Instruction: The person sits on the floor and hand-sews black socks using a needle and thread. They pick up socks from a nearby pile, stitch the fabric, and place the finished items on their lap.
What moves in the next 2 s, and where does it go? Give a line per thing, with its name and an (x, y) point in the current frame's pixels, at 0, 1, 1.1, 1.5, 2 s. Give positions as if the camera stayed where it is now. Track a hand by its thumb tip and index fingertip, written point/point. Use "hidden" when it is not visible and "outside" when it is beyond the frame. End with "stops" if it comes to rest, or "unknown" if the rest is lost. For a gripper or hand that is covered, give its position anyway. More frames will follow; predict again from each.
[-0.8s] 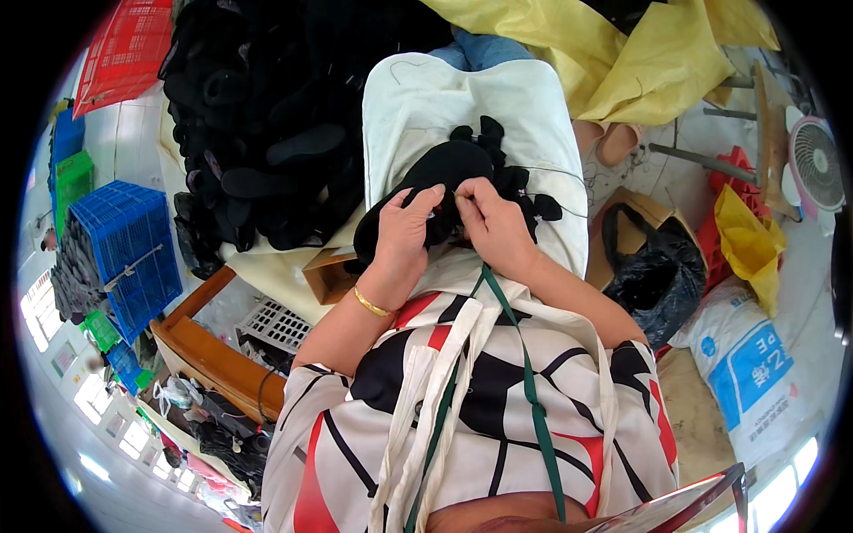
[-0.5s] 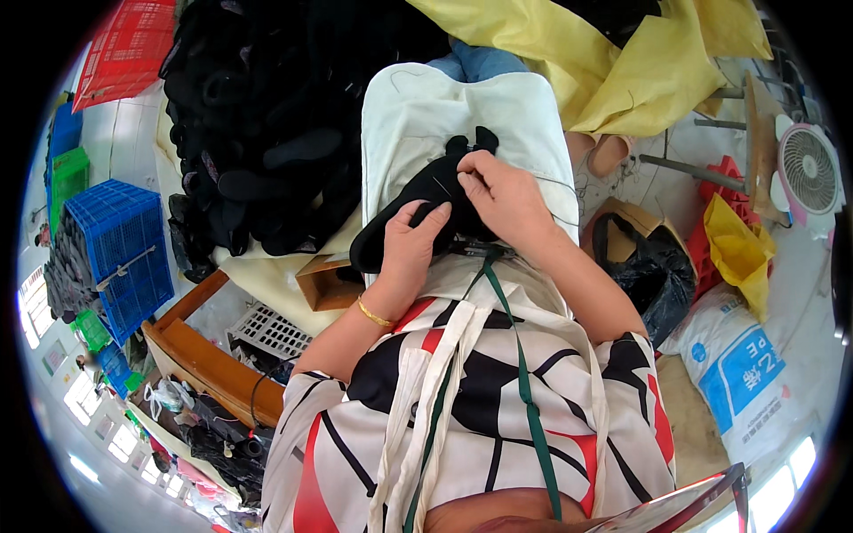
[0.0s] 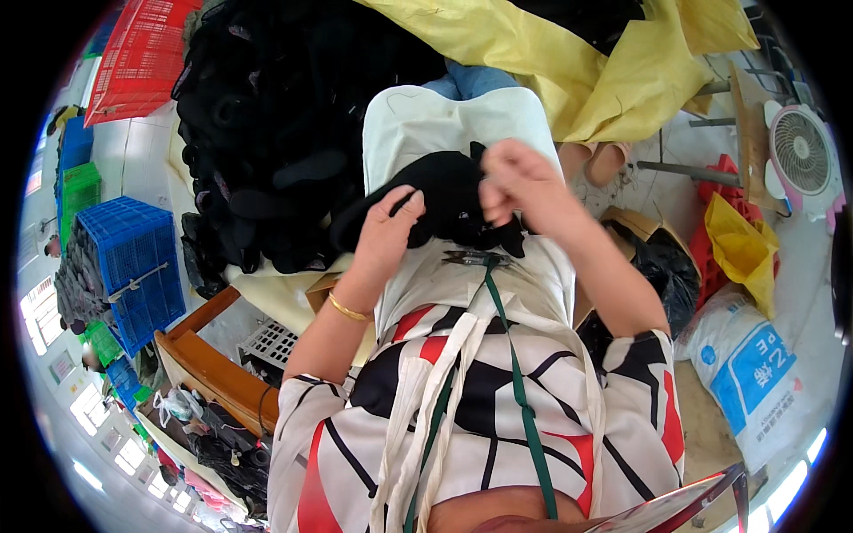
black fabric shoe: (420, 196) (469, 191) (467, 191) (467, 191) (454, 201)
sewing needle with black thread: (484, 175) (496, 191) (494, 199) (533, 187) (481, 206)
left hand: (422, 196)/(425, 193) (472, 185)/(474, 189) (472, 203)/(474, 193) (463, 228)/(461, 211) (458, 205)/(455, 208)
right hand: (505, 148)/(500, 161) (497, 227)/(506, 213) (495, 230)/(504, 218) (516, 209)/(528, 208) (475, 232)/(486, 227)

